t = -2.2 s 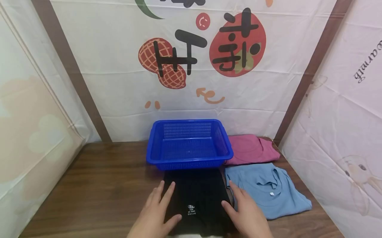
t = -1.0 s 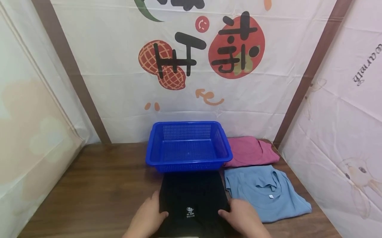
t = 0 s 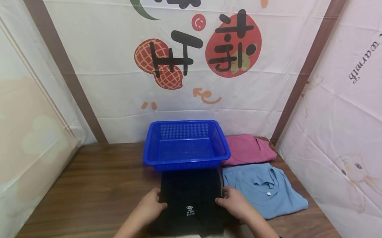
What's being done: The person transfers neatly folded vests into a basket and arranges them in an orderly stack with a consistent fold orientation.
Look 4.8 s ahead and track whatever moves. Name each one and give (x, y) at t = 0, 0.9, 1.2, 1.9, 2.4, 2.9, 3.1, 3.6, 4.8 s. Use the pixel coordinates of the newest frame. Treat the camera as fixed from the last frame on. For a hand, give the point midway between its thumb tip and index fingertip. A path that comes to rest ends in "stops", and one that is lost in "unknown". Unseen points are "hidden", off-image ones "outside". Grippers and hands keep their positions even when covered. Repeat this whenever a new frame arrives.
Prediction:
folded black vest: (192, 200) (194, 200) (194, 199) (194, 196) (194, 190) (193, 181) (193, 176) (192, 166) (189, 148)
left hand: (157, 197) (157, 195) (156, 195) (153, 189) (151, 182) (152, 172) (152, 169) (151, 159) (152, 141)
right hand: (210, 196) (213, 192) (215, 191) (216, 184) (217, 176) (218, 169) (217, 164) (214, 157) (210, 140)

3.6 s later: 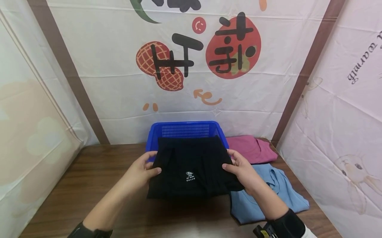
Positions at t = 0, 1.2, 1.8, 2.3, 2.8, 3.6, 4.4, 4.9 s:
folded black vest: (192, 167) (190, 148) (188, 140) (188, 137) (187, 135) (187, 136) (186, 139) (186, 141)
left hand: (152, 159) (153, 141) (152, 135) (152, 132) (153, 131) (154, 132) (155, 134) (154, 135)
right hand: (214, 157) (210, 141) (207, 133) (206, 132) (205, 130) (203, 131) (202, 133) (201, 135)

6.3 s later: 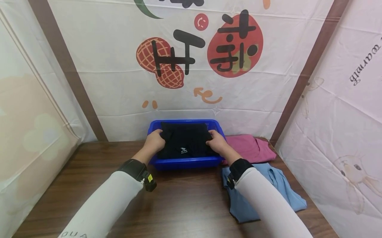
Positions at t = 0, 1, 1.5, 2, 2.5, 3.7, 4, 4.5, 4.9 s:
left hand: (153, 135) (156, 138) (157, 139) (157, 141) (157, 143) (159, 149) (159, 149) (163, 147) (171, 144)
right hand: (200, 136) (199, 138) (199, 141) (199, 142) (198, 143) (199, 149) (200, 150) (197, 145) (193, 142)

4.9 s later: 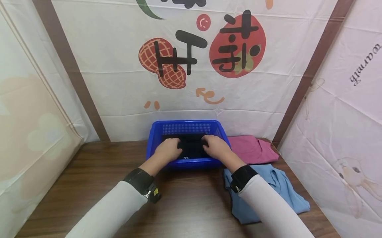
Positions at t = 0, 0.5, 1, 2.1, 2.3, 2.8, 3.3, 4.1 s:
left hand: (173, 145) (178, 149) (187, 156) (216, 197) (219, 203) (222, 207) (223, 207) (222, 212)
right hand: (195, 142) (194, 146) (198, 152) (241, 155) (252, 158) (262, 170) (259, 173) (256, 177)

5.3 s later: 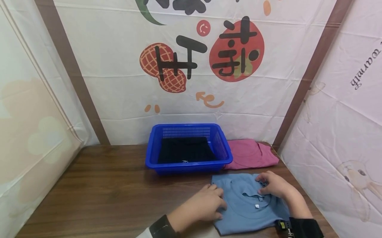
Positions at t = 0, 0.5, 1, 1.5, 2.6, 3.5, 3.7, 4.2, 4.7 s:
folded light blue vest: (248, 202) (241, 203) (228, 205) (214, 205) (201, 206) (194, 204) (194, 204) (191, 203) (190, 203)
left hand: (216, 215) (207, 216) (194, 217) (181, 217) (167, 215) (161, 210) (161, 209) (158, 208) (156, 206)
right hand: (249, 187) (244, 189) (232, 190) (220, 189) (212, 192) (204, 191) (204, 191) (200, 190) (199, 190)

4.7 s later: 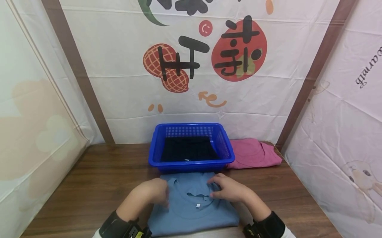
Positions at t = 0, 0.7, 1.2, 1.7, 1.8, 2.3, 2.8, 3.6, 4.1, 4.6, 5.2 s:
folded light blue vest: (192, 202) (192, 202) (191, 202) (192, 202) (192, 202) (192, 201) (192, 200) (194, 198) (194, 196) (193, 196) (192, 185)
left hand: (158, 203) (156, 192) (157, 192) (157, 189) (158, 189) (158, 186) (158, 182) (158, 179) (157, 177) (156, 177) (155, 167)
right hand: (201, 189) (213, 186) (208, 186) (207, 182) (208, 182) (208, 183) (209, 180) (212, 175) (213, 172) (214, 171) (214, 163)

